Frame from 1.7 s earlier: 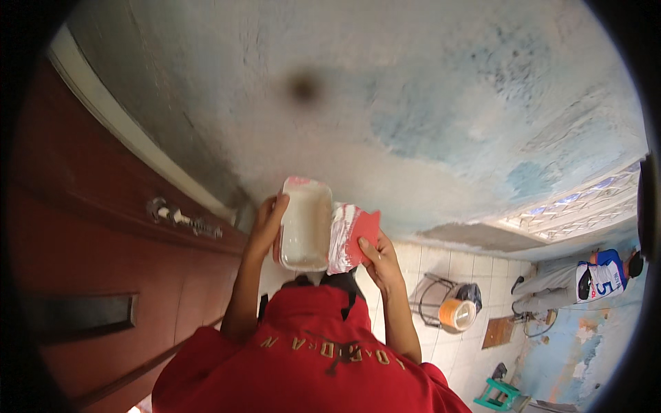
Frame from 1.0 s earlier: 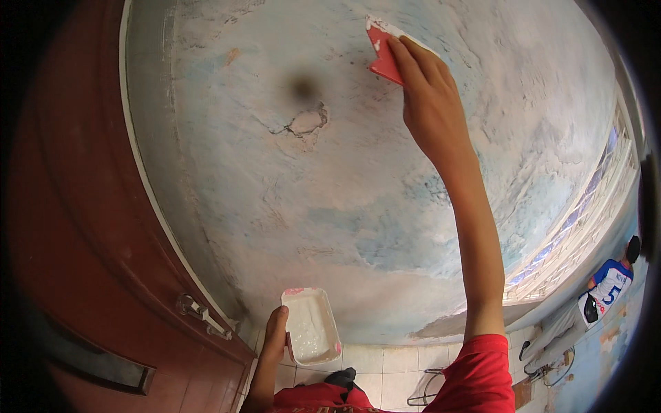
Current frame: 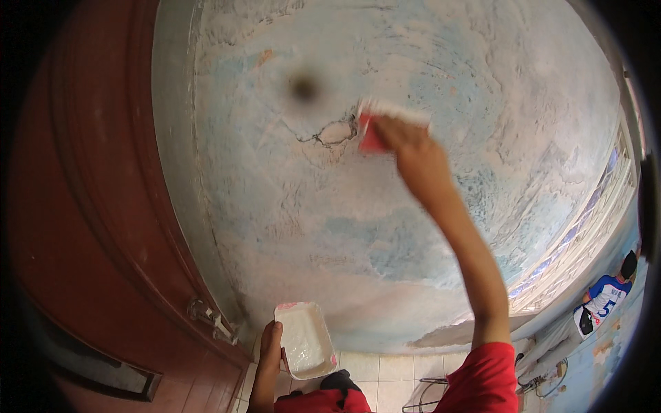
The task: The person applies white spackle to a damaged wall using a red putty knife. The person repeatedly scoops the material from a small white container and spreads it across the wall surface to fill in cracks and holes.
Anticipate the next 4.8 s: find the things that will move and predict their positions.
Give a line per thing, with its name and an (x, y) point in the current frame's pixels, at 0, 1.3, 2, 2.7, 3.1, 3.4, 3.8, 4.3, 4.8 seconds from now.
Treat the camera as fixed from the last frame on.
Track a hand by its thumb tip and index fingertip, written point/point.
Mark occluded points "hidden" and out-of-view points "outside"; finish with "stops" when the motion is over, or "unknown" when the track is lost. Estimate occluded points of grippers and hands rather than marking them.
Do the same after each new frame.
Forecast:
white and pink plastic spackle container: (306, 340) (295, 344) (299, 339) (308, 338) (304, 342) (300, 341) (294, 347) stops
red putty knife: (388, 126) (339, 154) (323, 231) (349, 234) (384, 58) (328, 217) (343, 156) (355, 81) (319, 229)
left hand: (277, 322)/(282, 320) (260, 331)/(274, 326) (267, 328)/(277, 324) (275, 325)/(286, 321) (272, 332)/(279, 324) (264, 330)/(274, 327) (261, 335)/(265, 329) (260, 336)/(263, 328) (252, 337)/(261, 330)
right hand: (401, 143)/(381, 117) (347, 168)/(342, 147) (335, 226)/(329, 207) (364, 237)/(356, 220) (402, 86)/(395, 77) (337, 216)/(332, 205) (345, 178)/(340, 151) (375, 102)/(363, 86) (337, 228)/(333, 223)

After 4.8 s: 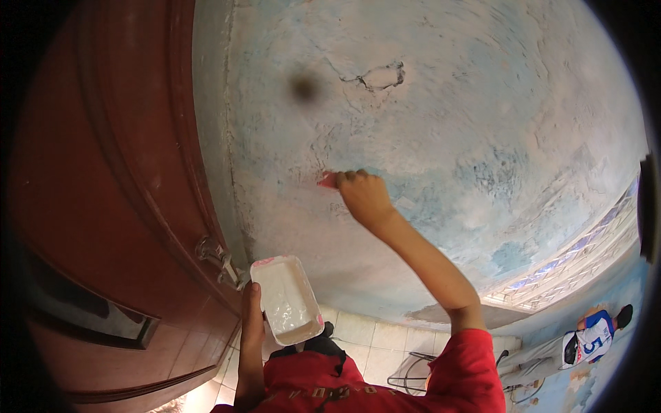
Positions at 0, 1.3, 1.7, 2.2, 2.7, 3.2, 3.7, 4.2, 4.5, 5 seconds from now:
red putty knife: (335, 180) (369, 194) (463, 92) (467, 72) (390, 177) (410, 183) (456, 135) (506, 75) (418, 177) (444, 143)
left hand: (252, 285)/(263, 279) (257, 282)/(268, 277) (255, 284)/(265, 276) (255, 281)/(266, 274) (257, 278)/(269, 272) (262, 278)/(274, 275) stops
right hand: (353, 181)/(350, 175) (379, 198)/(376, 181) (464, 119)/(464, 92) (483, 100)/(475, 77) (417, 187)/(406, 168) (416, 200)/(416, 175) (453, 158)/(460, 129) (518, 103)/(510, 77) (431, 193)/(422, 171) (444, 171)/(446, 142)

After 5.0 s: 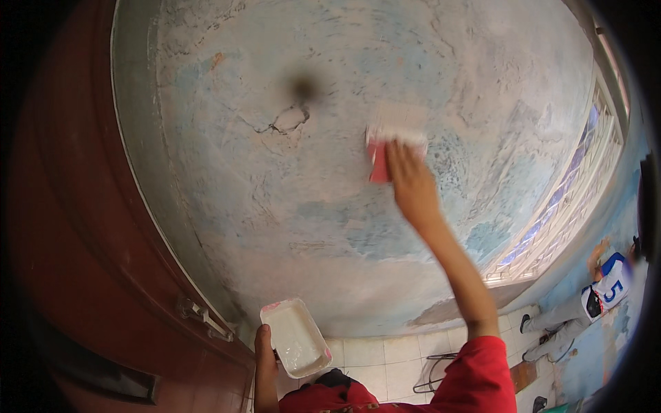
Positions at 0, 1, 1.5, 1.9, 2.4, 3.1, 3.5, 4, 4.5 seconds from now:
white and pink plastic spackle container: (295, 338) (300, 335) (298, 338) (296, 334) (296, 335) (294, 336) (316, 331) (361, 338) (411, 350)
red putty knife: (393, 153) (358, 241) (349, 230) (399, 84) (343, 234) (355, 255) (371, 300) (397, 331) (426, 332)
left hand: (264, 326)/(273, 321) (268, 322)/(278, 319) (266, 326)/(275, 322) (264, 322)/(274, 318) (266, 322)/(276, 320) (262, 322)/(271, 318) (283, 315)/(293, 313) (332, 322)/(336, 320) (387, 339)/(383, 337)
right hand: (400, 178)/(394, 151) (374, 244)/(362, 231) (357, 241)/(348, 220) (416, 116)/(402, 89) (362, 240)/(351, 223) (362, 262)/(361, 248) (386, 300)/(378, 296) (396, 343)/(397, 330) (418, 350)/(419, 333)

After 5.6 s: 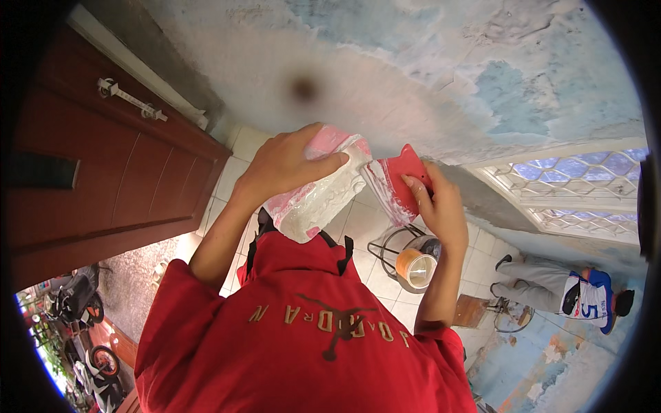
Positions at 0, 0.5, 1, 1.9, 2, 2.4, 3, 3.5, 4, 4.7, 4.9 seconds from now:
white and pink plastic spackle container: (320, 186) (312, 175) (300, 176) (244, 137) (240, 137) (226, 123) (236, 119) (239, 122) (240, 125) (242, 118) (238, 117)
red putty knife: (398, 185) (380, 187) (348, 203) (284, 158) (289, 122) hidden hidden outside (361, 27) (344, 7) hidden
left hand: (343, 158)/(321, 138) (340, 150)/(321, 131) (330, 146)/(304, 139) (239, 100)/(250, 105) (227, 102)/(241, 108) (211, 90)/(229, 94) (225, 86)/(242, 87) (231, 89)/(246, 90) (234, 93)/(250, 94) (233, 86)/(248, 88) (229, 86)/(246, 87)
right hand: (408, 178)/(414, 168) (388, 176)/(391, 170) (355, 191)/(354, 186) (295, 146)/(292, 136) (300, 119)/(303, 108) unknown

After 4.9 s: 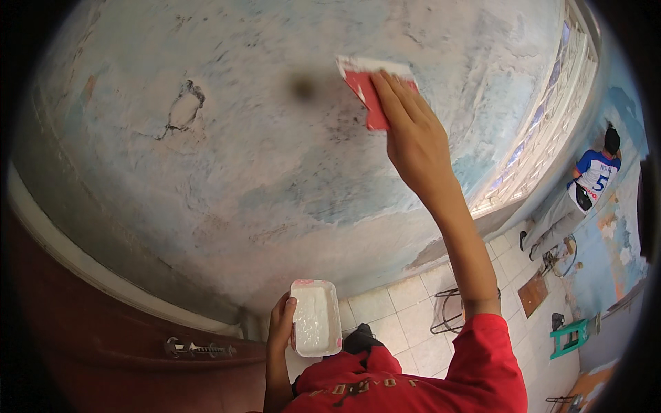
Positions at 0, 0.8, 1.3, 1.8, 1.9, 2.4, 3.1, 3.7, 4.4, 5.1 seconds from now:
white and pink plastic spackle container: (315, 318) (305, 323) (305, 323) (300, 328) (294, 332) (296, 332) (295, 331) (297, 326) (288, 309) (304, 311)
red putty knife: (376, 90) (356, 116) (358, 108) (322, 220) (312, 176) (312, 233) (308, 220) (283, 191) (329, 284) (311, 301)
left hand: (293, 299)/(298, 292) (279, 307)/(285, 300) (280, 306)/(286, 300) (271, 315)/(276, 307) (266, 318)/(272, 310) (266, 325)/(269, 318) (263, 324)/(270, 318) (269, 318)/(273, 314) (254, 310)/(254, 298) (277, 315)/(276, 302)
right hand: (391, 127)/(379, 91) (370, 139)/(357, 111) (383, 127)/(365, 97) (340, 220)/(322, 206) (342, 177)/(317, 163) (330, 227)/(314, 214) (313, 221)/(299, 206) (288, 207)/(275, 185) (332, 278)/(334, 266) (319, 306)/(313, 290)

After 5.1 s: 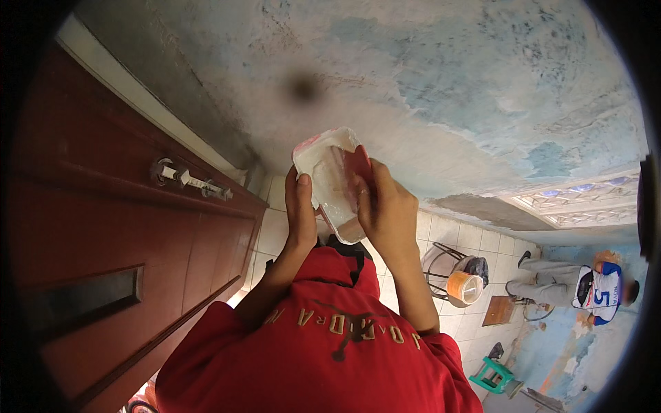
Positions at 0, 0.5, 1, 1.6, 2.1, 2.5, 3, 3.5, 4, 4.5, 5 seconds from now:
white and pink plastic spackle container: (333, 184) (337, 186) (340, 195) (331, 192) (332, 204) (332, 200) (345, 204) (371, 204) (399, 230) (402, 244) (353, 221)
red putty knife: (353, 176) (339, 191) (348, 175) (347, 183) (344, 195) (348, 194) (365, 195) (371, 205) (444, 225) (441, 232) (405, 207)
left hand: (302, 175)/(304, 160) (306, 177)/(307, 164) (312, 183)/(314, 165) (297, 185)/(303, 168) (302, 188)/(313, 181) (303, 188)/(312, 177) (317, 191)/(323, 180) (339, 194)/(343, 184) (371, 218)/(367, 204) (377, 233)/(368, 216) (322, 206)/(317, 192)
right hand: (359, 186)/(363, 164) (347, 192)/(350, 176) (355, 180)/(356, 167) (356, 193)/(358, 178) (346, 197)/(354, 188) (354, 201)/(357, 183) (370, 205)/(372, 188) (377, 212)/(383, 199) (460, 215)/(454, 208) (457, 221)/(448, 213) (417, 200)/(412, 193)

